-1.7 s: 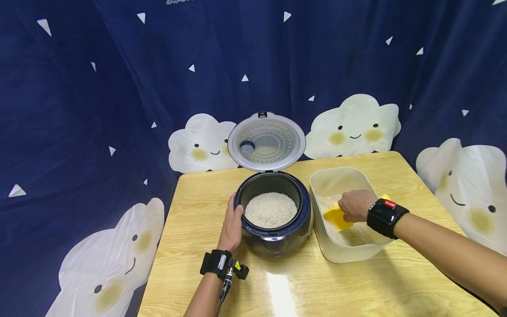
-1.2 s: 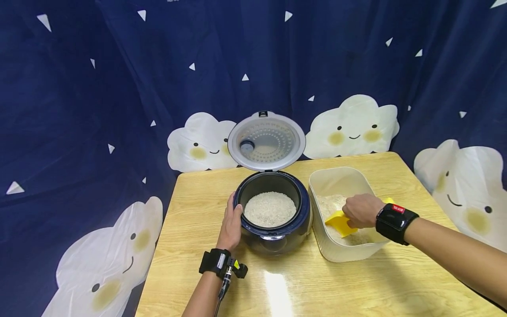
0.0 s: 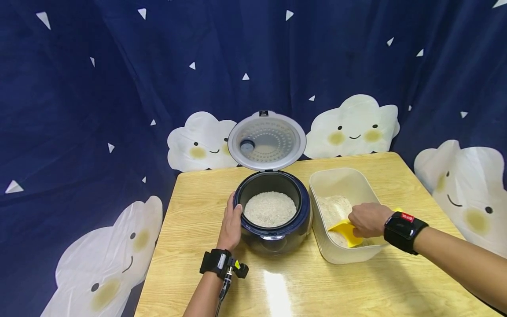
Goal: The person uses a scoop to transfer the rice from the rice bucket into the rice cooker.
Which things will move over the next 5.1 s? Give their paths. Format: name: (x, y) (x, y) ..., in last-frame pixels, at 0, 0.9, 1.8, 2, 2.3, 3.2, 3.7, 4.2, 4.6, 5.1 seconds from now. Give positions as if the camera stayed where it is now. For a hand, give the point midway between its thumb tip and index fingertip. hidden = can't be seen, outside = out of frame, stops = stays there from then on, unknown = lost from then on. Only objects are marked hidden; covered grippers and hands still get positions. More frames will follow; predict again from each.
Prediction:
yellow plastic scoop: (346, 232) (347, 234) (349, 236) (349, 235) (351, 234) (358, 232) (363, 232) (366, 227) (371, 225) (374, 220)
right hand: (359, 231) (358, 230) (363, 231) (363, 231) (364, 229) (372, 233) (381, 233) (384, 230) (392, 229) (391, 227)

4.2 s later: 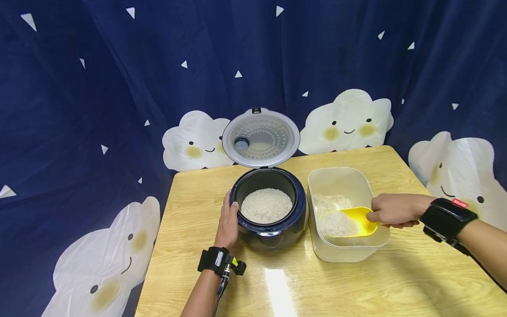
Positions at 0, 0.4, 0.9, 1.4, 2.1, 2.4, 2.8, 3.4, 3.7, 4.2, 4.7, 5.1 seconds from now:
yellow plastic scoop: (361, 221) (366, 219) (369, 214) (355, 203) (323, 200) (311, 197) (293, 190) (282, 185) (281, 185) (280, 185) stops
right hand: (379, 223) (386, 222) (385, 220) (374, 213) (339, 213) (327, 209) (310, 199) (299, 189) (297, 188) (296, 186) stops

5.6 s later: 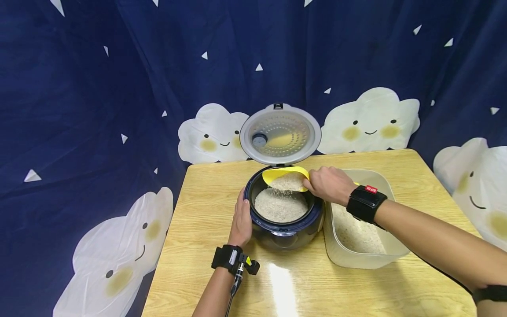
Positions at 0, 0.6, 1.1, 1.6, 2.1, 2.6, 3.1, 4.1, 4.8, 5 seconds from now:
yellow plastic scoop: (296, 175) (296, 167) (295, 164) (300, 167) (314, 172) (334, 171) (358, 178) (369, 186) (361, 192) (361, 194)
right hand: (313, 183) (313, 175) (311, 172) (314, 171) (330, 179) (351, 179) (374, 185) (387, 194) (380, 200) (379, 201)

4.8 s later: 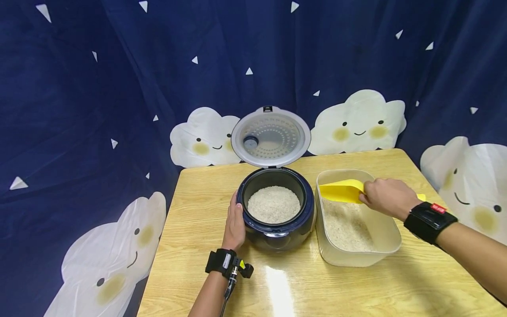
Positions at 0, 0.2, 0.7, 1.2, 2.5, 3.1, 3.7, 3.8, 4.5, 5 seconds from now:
yellow plastic scoop: (351, 191) (351, 193) (348, 191) (344, 197) (347, 227) (349, 231) (348, 232) (347, 231) (351, 235) (351, 231)
right hand: (369, 198) (368, 199) (363, 198) (362, 199) (362, 226) (361, 229) (357, 225) (356, 224) (356, 225) (360, 222)

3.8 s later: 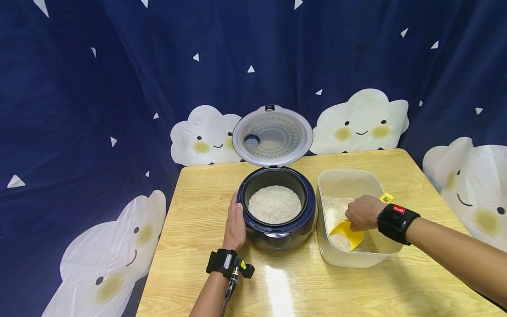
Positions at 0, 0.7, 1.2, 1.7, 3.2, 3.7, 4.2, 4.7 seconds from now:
yellow plastic scoop: (349, 232) (352, 236) (353, 232) (355, 228) (370, 213) (364, 201) (352, 200) (337, 196)
right hand: (358, 225) (358, 226) (362, 223) (367, 220) (386, 216) (381, 207) (371, 208) (356, 206)

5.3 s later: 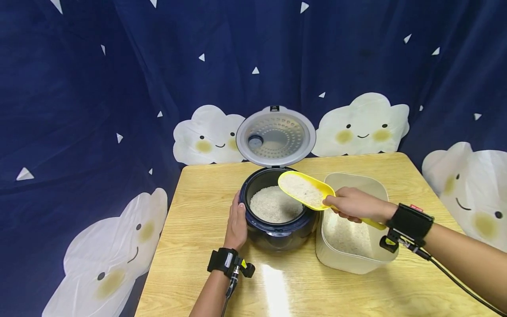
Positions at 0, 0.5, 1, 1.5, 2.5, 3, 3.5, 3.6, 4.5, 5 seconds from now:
yellow plastic scoop: (318, 193) (304, 192) (293, 195) (292, 192) (295, 179) (292, 173) (289, 169) (289, 168) (311, 171) (338, 175)
right hand: (334, 209) (320, 206) (309, 202) (310, 199) (315, 188) (310, 182) (305, 175) (305, 174) (330, 179) (358, 184)

